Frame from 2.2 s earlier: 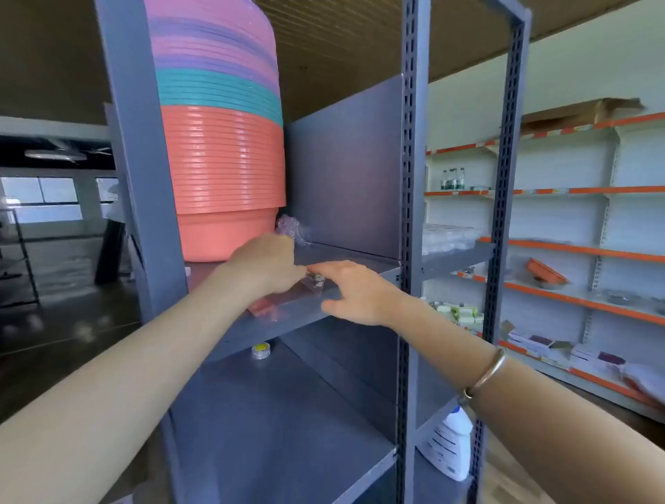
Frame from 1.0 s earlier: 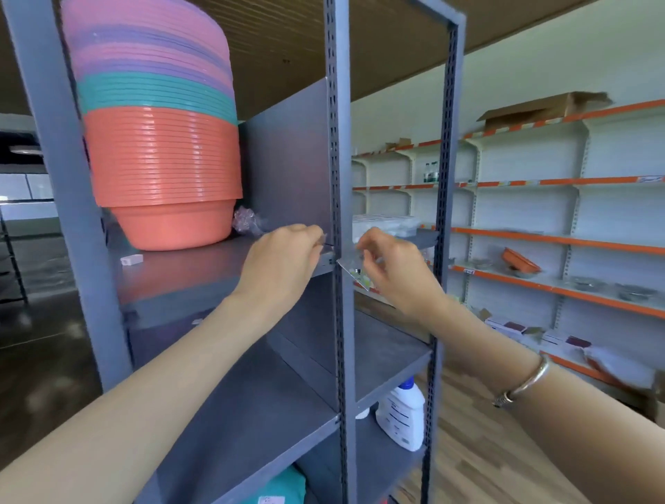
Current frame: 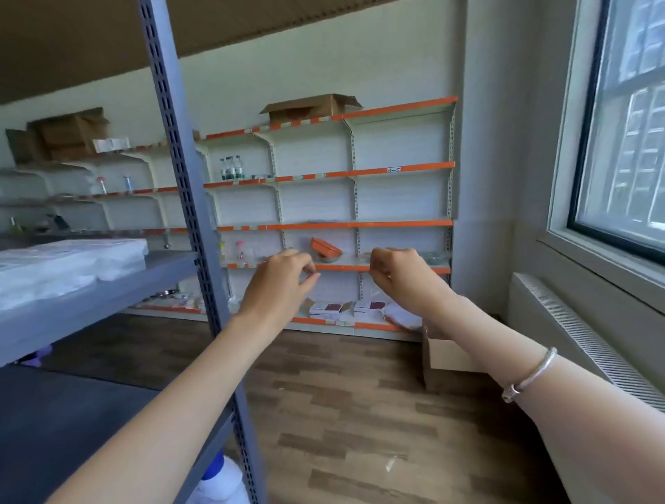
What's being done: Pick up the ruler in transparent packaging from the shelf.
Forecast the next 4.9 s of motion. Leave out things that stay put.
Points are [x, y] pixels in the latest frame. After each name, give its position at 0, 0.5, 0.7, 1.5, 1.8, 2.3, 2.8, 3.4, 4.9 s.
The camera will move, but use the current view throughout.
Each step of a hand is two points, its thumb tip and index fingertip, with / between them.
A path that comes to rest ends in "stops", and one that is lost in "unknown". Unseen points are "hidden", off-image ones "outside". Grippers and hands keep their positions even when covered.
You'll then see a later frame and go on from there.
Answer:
pink transparent straight ruler: hidden hidden [360, 251] [342, 222] [331, 217] [322, 209] [319, 207] [331, 203] hidden
green-patterned clear set square: [337, 283] [391, 258] [408, 250] [363, 223] [350, 218] [345, 207] [337, 208] [342, 205] [332, 223]
left hand: [316, 271]/[311, 272] [343, 244]/[347, 245] [363, 234]/[365, 231] [338, 211]/[339, 210] [328, 208]/[328, 207] [321, 203]/[321, 202] [316, 202]/[317, 201] [330, 202]/[331, 202] [334, 217]/[333, 220]
right hand: [377, 264]/[379, 269] [398, 244]/[392, 244] [409, 232]/[400, 226] [369, 215]/[365, 212] [356, 211]/[353, 209] [350, 201]/[347, 200] [341, 203]/[339, 202] [346, 202]/[345, 201] [339, 214]/[339, 218]

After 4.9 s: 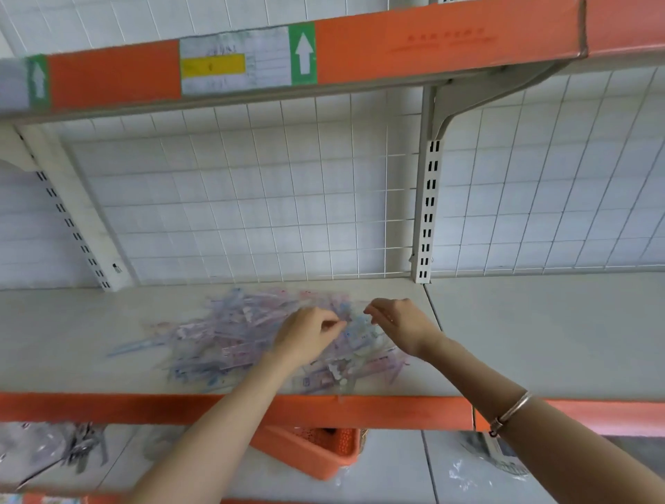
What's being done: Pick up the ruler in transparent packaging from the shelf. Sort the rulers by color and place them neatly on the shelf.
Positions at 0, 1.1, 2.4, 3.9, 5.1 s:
bunch of patterned straight rulers: hidden hidden [346, 278] [364, 290] [352, 278]
left hand: [344, 323]/[339, 332] [319, 320]/[327, 297] [328, 293]/[313, 279] [334, 326]/[315, 317] [351, 273]/[345, 274]
right hand: [370, 310]/[372, 322] [335, 331]/[342, 308] [365, 304]/[355, 301] [372, 300]/[362, 291] [365, 285]/[356, 288]

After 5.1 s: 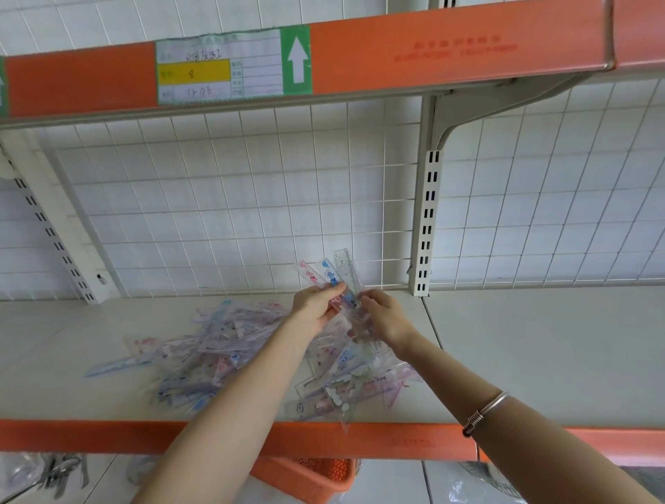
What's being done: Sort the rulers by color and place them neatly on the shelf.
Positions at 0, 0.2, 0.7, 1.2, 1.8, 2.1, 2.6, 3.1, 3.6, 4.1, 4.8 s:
bunch of patterned straight rulers: [348, 293] [349, 293] [356, 290] [370, 290] [382, 296] [386, 295] [396, 298] [393, 299] [413, 304] [555, 303] outside
blue-patterned clear set squares: hidden hidden hidden hidden hidden [354, 353] [358, 360] [355, 342] [375, 332] [499, 320] outside
left hand: [347, 287]/[341, 288] [351, 288]/[338, 290] [355, 285]/[347, 296] [354, 303]/[356, 299] [338, 351]/[334, 334] [364, 329]/[356, 318] [379, 353]/[360, 325] [368, 327]/[362, 299] [382, 310]/[381, 285] [500, 302]/[492, 279] outside/[652, 280]
right hand: [361, 301]/[352, 304] [348, 309]/[353, 300] [358, 312]/[361, 299] [373, 311]/[373, 298] [387, 312]/[386, 297] [393, 316]/[390, 299] [402, 320]/[399, 303] [399, 320]/[397, 305] [417, 322]/[423, 301] [549, 320]/[556, 300] outside

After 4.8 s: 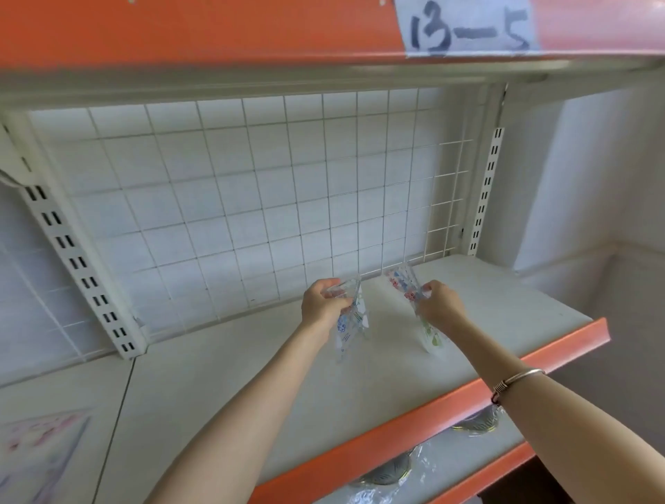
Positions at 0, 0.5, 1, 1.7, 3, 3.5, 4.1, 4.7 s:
bunch of patterned straight rulers: [415, 298] [448, 296] [464, 304] [458, 307] stops
blue-patterned clear set squares: [351, 317] [387, 312] [384, 311] [351, 316] [362, 331] stops
plain clear set square: hidden hidden hidden [332, 297] [310, 311] [301, 335] [257, 344] [200, 393]
left hand: [348, 303]/[340, 284] [385, 300]/[375, 281] [381, 299]/[371, 280] [337, 305]/[333, 285] [309, 316]/[303, 299] [303, 327]/[298, 310] [254, 329]/[251, 318] [161, 362]/[158, 356]
right hand: [419, 302]/[423, 289] [457, 300]/[457, 294] [440, 292]/[438, 284] [360, 306]/[361, 301] [364, 325]/[361, 308] [364, 318]/[358, 303] [280, 328]/[276, 331] [233, 371]/[230, 373]

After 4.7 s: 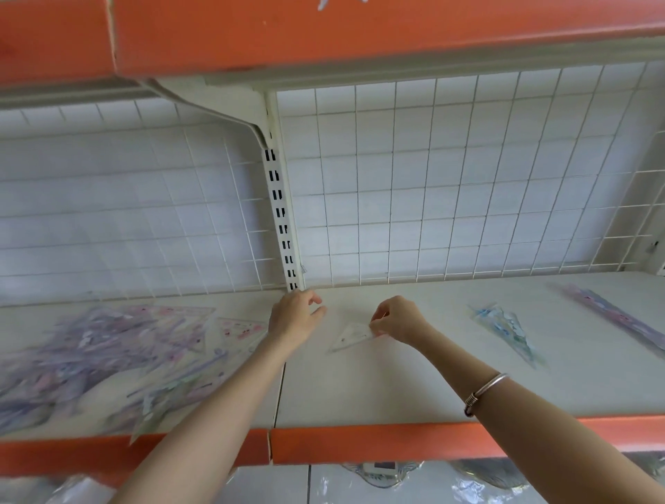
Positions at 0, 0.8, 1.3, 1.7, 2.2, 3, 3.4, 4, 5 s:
bunch of pink-patterned set squares: hidden hidden hidden hidden hidden [114, 317] [119, 318] [123, 319] [95, 324]
left hand: [323, 304]/[318, 299] [249, 323]/[245, 318] [140, 354]/[136, 331] [119, 366]/[116, 324] [124, 362]/[118, 330] [112, 331]/[112, 307] [109, 330]/[110, 304] [115, 330]/[115, 312] [94, 332]/[100, 317]
right hand: [378, 327]/[374, 329] [315, 320]/[315, 318] [190, 344]/[190, 336] [153, 357]/[158, 323] [139, 366]/[157, 327] [145, 320]/[160, 307] [113, 324]/[130, 313] [115, 331]/[126, 315] [113, 339]/[124, 323]

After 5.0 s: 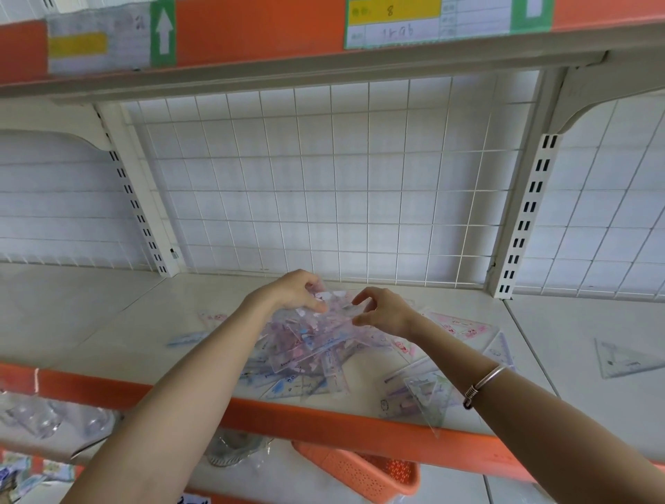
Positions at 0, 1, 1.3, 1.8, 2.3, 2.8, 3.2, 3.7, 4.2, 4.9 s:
bunch of pink-patterned set squares: [323, 301] [304, 302] [305, 304] [311, 299] [329, 302] [399, 309] [466, 301] [579, 308] [637, 316] outside
pale purple transparent set square: hidden hidden hidden hidden [358, 315] [426, 312] [500, 321] [652, 354] [645, 377] hidden
left hand: [327, 309]/[322, 295] [304, 303]/[294, 291] [300, 311]/[299, 297] [306, 304]/[298, 277] [319, 310]/[332, 300] [403, 304]/[400, 294] [473, 295]/[471, 293] [579, 305]/[584, 310] [646, 304]/[640, 313] outside
right hand: [351, 319]/[353, 305] [340, 321]/[346, 304] [340, 327]/[346, 313] [345, 328]/[346, 318] [374, 306]/[379, 294] [430, 294]/[441, 286] [508, 305]/[518, 295] [662, 344]/outside [660, 357]/[646, 353] outside

